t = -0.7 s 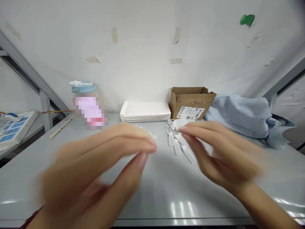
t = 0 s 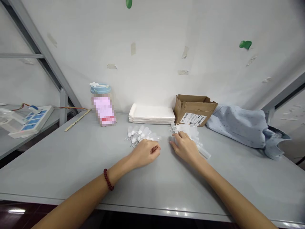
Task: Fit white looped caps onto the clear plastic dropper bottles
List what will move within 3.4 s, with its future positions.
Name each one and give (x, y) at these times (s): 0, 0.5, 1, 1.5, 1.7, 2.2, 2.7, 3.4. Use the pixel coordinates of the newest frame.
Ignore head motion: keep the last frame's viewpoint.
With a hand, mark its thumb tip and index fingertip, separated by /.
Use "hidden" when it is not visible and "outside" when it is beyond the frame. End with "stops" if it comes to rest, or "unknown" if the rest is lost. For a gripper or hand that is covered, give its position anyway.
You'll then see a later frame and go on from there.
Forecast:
clear dropper bottle with white cap: (174, 140) (175, 138) (172, 139) (171, 142) (170, 142) (170, 142) (171, 144) (167, 148)
left hand: (157, 149)/(159, 154) (155, 145)/(157, 148) (154, 137)/(158, 132) (158, 142)/(160, 145) (159, 142)/(162, 144) (159, 143)/(162, 145) (160, 144)/(161, 148) (160, 148)/(161, 153)
right hand: (173, 141)/(173, 137) (175, 141)/(173, 138) (176, 138)/(170, 140) (175, 139)/(169, 142) (175, 140)/(169, 143) (174, 140)/(169, 145) (173, 141)/(170, 146) (170, 144)/(168, 148)

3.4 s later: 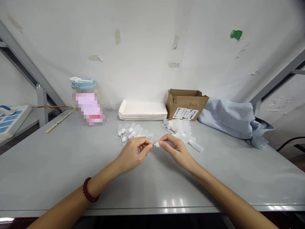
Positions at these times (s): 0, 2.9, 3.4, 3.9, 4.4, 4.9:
clear dropper bottle with white cap: hidden (176, 146) (175, 143) (175, 141) (166, 138) (166, 138)
left hand: (151, 145)/(152, 150) (133, 126)/(134, 129) (140, 133)/(142, 136) (144, 138)/(145, 140) (146, 136)/(147, 133) (148, 138)/(150, 140)
right hand: (161, 141)/(160, 145) (171, 136)/(168, 137) (174, 142)/(176, 142) (177, 144)/(175, 142) (164, 137)/(160, 139) (164, 138)/(159, 140)

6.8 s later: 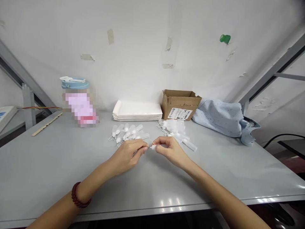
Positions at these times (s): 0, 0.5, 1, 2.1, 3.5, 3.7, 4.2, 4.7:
clear dropper bottle with white cap: (157, 148) (157, 149) (157, 150) (150, 139) stops
clear dropper bottle with white cap: (180, 152) (180, 152) (180, 152) (170, 145) (160, 143) stops
left hand: (145, 148)/(147, 153) (145, 149)/(146, 156) (144, 152)/(145, 157) (146, 147)/(141, 152) (146, 142)/(149, 146) (146, 142)/(149, 146) (146, 142)/(149, 147) (145, 144)/(149, 148)
right hand: (156, 147)/(152, 150) (154, 149)/(152, 152) (153, 153)/(152, 154) (172, 150)/(180, 152) (160, 148)/(157, 147) (160, 148)/(156, 147) (160, 148)/(157, 149) (158, 148)/(158, 150)

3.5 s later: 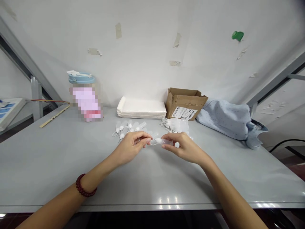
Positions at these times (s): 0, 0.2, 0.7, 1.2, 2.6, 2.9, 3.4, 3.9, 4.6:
clear dropper bottle with white cap: (164, 141) (164, 141) (164, 142) (164, 143) (161, 142) (161, 143) (162, 140) (158, 145) (148, 130)
left hand: (150, 139)/(153, 144) (150, 139)/(152, 143) (150, 140)/(152, 144) (149, 141)/(152, 145) (150, 142)/(151, 147) (150, 143)/(151, 148) (151, 142)/(151, 143) (148, 146)/(149, 150) (143, 138)/(142, 143)
right hand: (163, 146)/(160, 145) (163, 146)/(160, 145) (163, 146)/(161, 147) (162, 146)/(162, 148) (158, 145)/(156, 145) (158, 146)/(155, 145) (159, 143)/(155, 141) (156, 147)/(151, 145) (169, 134)/(171, 135)

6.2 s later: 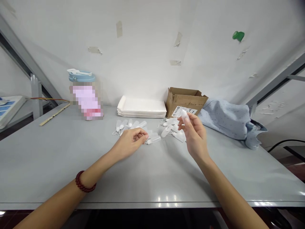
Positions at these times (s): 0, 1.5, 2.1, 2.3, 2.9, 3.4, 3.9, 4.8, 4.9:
clear dropper bottle with white cap: (185, 117) (162, 135) (162, 136) (162, 137) (162, 137) (161, 139) (161, 140) (159, 141) (159, 142)
left hand: (149, 136)/(148, 139) (148, 133)/(150, 138) (149, 134)/(151, 140) (149, 135)/(152, 140) (148, 139)/(152, 141) (148, 139)/(151, 142) (148, 140)/(151, 144) (149, 141)/(152, 145) (150, 142)/(153, 146)
right hand: (186, 119)/(182, 115) (162, 138)/(156, 134) (161, 139)/(155, 135) (161, 138)/(155, 136) (161, 141)/(154, 138) (160, 141)/(155, 136) (159, 142)/(154, 138) (162, 144)/(153, 139) (161, 145)/(153, 140)

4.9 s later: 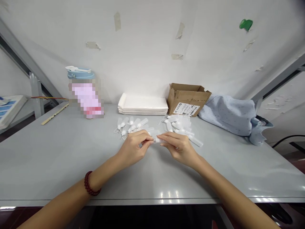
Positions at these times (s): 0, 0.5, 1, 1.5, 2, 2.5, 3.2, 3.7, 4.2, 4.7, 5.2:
clear dropper bottle with white cap: (162, 140) (156, 137) (125, 121) stops
clear dropper bottle with white cap: hidden hidden (180, 145) (179, 143) (165, 140) (159, 150) (160, 161) (161, 163) (166, 147) stops
left hand: (151, 140)/(155, 144) (146, 136)/(147, 140) (123, 123)/(117, 130) (129, 119)/(124, 129) (150, 135)/(151, 131) (154, 136)/(155, 141) (157, 140)/(159, 146) (157, 144)/(158, 150) (157, 142)/(159, 148) (158, 143)/(158, 150) (155, 136)/(157, 144)
right hand: (164, 142)/(155, 137) (161, 141)/(155, 133) (171, 132)/(171, 132) (173, 141)/(181, 145) (161, 140)/(164, 141) (158, 144)/(161, 148) (155, 151)/(161, 155) (156, 154)/(162, 158) (160, 143)/(163, 145) (164, 131)/(163, 136) (163, 132)/(163, 136)

